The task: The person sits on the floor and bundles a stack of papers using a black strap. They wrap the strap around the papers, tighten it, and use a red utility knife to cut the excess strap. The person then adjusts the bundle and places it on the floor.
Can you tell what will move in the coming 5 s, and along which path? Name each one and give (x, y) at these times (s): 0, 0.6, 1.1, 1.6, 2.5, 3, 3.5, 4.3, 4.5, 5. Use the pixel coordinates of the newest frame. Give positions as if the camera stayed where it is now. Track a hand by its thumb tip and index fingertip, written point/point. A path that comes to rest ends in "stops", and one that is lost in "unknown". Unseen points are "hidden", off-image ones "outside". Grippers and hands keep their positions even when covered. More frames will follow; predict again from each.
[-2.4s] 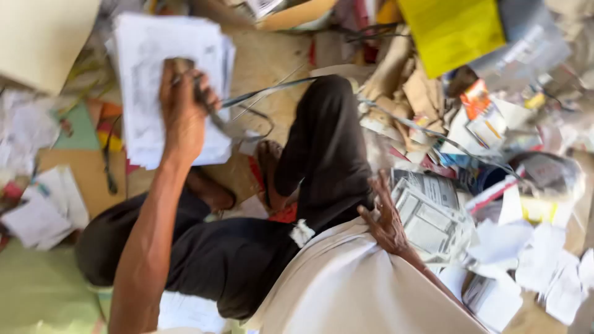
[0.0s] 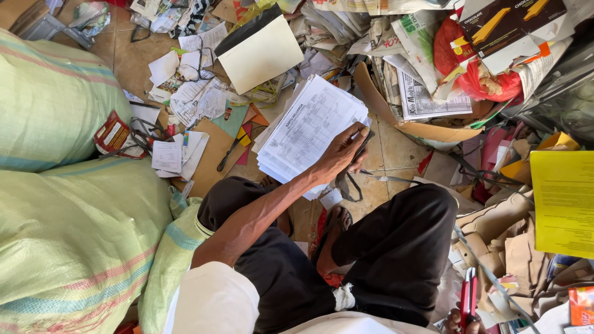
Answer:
black strap: (349, 176) (353, 196) (378, 185) (383, 195) (360, 176) (354, 174) (349, 178) (346, 180) (346, 180) (353, 180)
red utility knife: hidden (434, 265) (419, 243) (403, 234) (561, 327) (451, 322) (430, 324) (430, 329) hidden hidden
left hand: (365, 131)/(369, 139) (380, 154)/(373, 166) (387, 167)/(384, 188) (386, 181)/(386, 191) (361, 157)/(368, 150) (361, 145)/(359, 151) (362, 146)/(360, 151) (362, 148)/(362, 152) (360, 148)/(362, 149) (361, 141)/(365, 148)

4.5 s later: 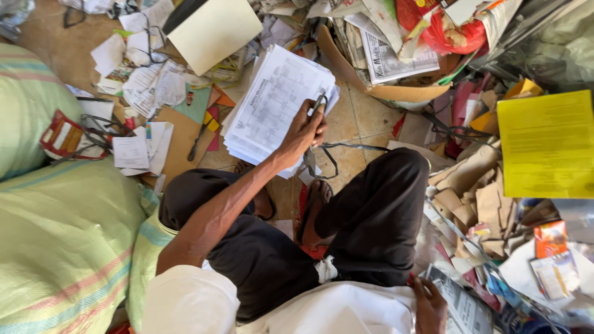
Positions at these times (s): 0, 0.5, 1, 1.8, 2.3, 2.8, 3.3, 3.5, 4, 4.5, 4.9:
black strap: (312, 148) (319, 148) (335, 135) (326, 73) (316, 76) (283, 79) (251, 107) (226, 116) (257, 112) (273, 116) (328, 101)
left hand: (322, 112)/(324, 113) (320, 104)/(326, 111) (249, 60)/(247, 47) (198, 128)/(197, 128) (184, 101)/(190, 95) (201, 88)/(200, 86) (206, 109)/(208, 95) (216, 123)/(219, 109) (213, 112)/(216, 110) (226, 113)/(226, 118) (227, 119)/(217, 96)
right hand: (418, 280)/(416, 278) (311, 172)/(331, 144) (336, 104)/(332, 113) (328, 62)/(328, 63) (293, 39)/(288, 41) (263, 64)/(258, 65) (224, 104)/(220, 97) (218, 121)/(214, 123) (288, 98)/(281, 93) (305, 102)/(308, 107) (333, 81)/(313, 106)

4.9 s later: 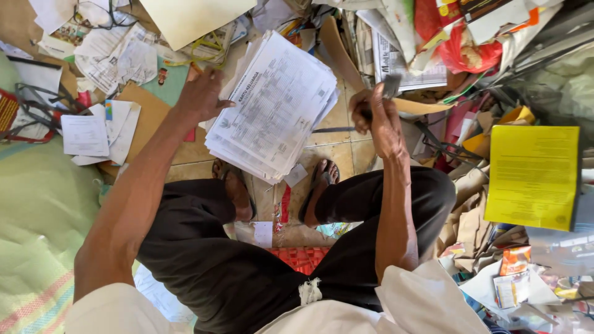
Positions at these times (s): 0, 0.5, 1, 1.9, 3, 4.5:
black strap: (371, 107) (366, 143) (382, 124) (371, 110) (365, 111) (348, 163)
red utility knife: hidden hidden hidden hidden (395, 271) (385, 209)
left hand: (231, 105)/(220, 75) (338, 158)/(345, 153) (341, 120)/(344, 119) (330, 71)/(328, 76) (335, 93)/(344, 104) (362, 142)/(358, 154)
right hand: (384, 86)/(350, 109) (378, 149)/(382, 139) (417, 140)/(417, 134) (401, 296)/(402, 289) (401, 286)/(397, 273) (406, 224)/(396, 223)

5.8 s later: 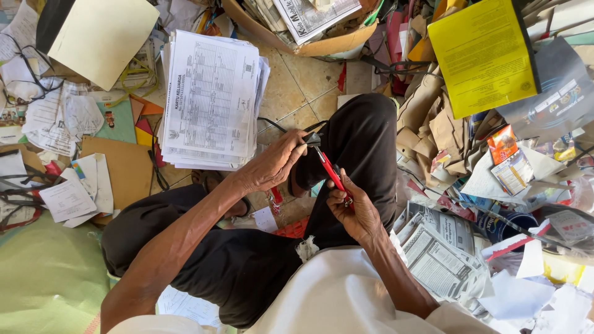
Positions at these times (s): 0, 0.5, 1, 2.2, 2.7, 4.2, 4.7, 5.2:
black strap: (311, 139) (314, 149) (304, 140) (252, 118) (251, 127) (310, 114) (261, 120) (293, 75)
red utility knife: (331, 173) (331, 177) (334, 185) (397, 212) (401, 206) hidden hidden hidden
left hand: (302, 147)/(305, 146) (305, 162)/(315, 147) (301, 159)/(317, 147) (242, 91)/(254, 108) (245, 96)/(256, 111) unknown
right hand: (344, 168)/(337, 175) (342, 176)/(333, 177) (342, 189)/(330, 186) (401, 217)/(400, 201) (404, 217)/(408, 214) (347, 66)/(329, 78) (274, 74)/(272, 93) (265, 75)/(258, 86)

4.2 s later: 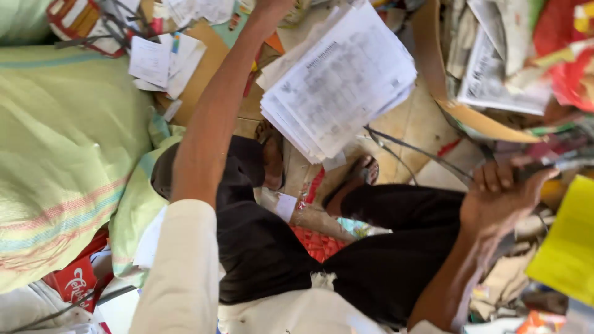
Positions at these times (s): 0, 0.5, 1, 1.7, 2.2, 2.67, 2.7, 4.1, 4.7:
stack of white printed papers: (339, 82) (339, 82) (339, 82) (339, 82) (339, 82) (339, 82) (339, 82) (326, 68) (330, 71)
black strap: (464, 174) (416, 144) (467, 120) (356, 41) (294, 65) (305, 89) (300, 84) (338, 60) (327, 63)
right hand: (561, 174)/(520, 164) (485, 124)/(454, 132) (476, 118)/(452, 117) (362, 50)/(358, 43) (305, 72)/(300, 65) (305, 64)/(303, 58) (310, 63)/(309, 55) (389, 38)/(374, 60) (382, 32)/(381, 41)

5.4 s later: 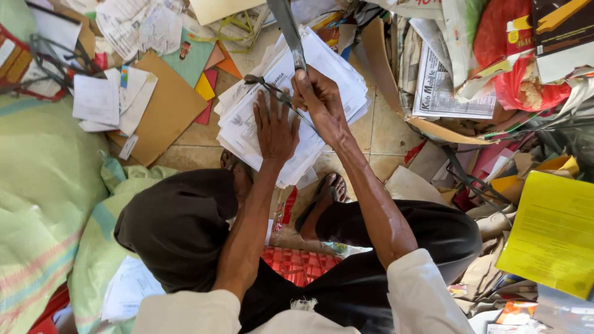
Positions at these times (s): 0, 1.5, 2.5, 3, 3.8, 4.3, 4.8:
stack of white printed papers: (292, 107) (278, 107) (259, 90) (252, 82) (259, 90) stops
black strap: (292, 93) (292, 108) (237, 67) (240, 56) (255, 67) (278, 104) (287, 119)
left hand: (299, 117)/(288, 97) (306, 123)/(302, 121) (253, 84)/(243, 74) (274, 88)/(248, 77) (304, 114)/(302, 105) (289, 111)/(297, 115) (291, 120)/(299, 128)
right hand: (300, 78)/(299, 97) (296, 89)/(286, 103) (248, 39)/(265, 73) (240, 21)/(257, 52) (233, 15)/(252, 48) (318, 83)/(321, 111) (347, 124)/(346, 149)

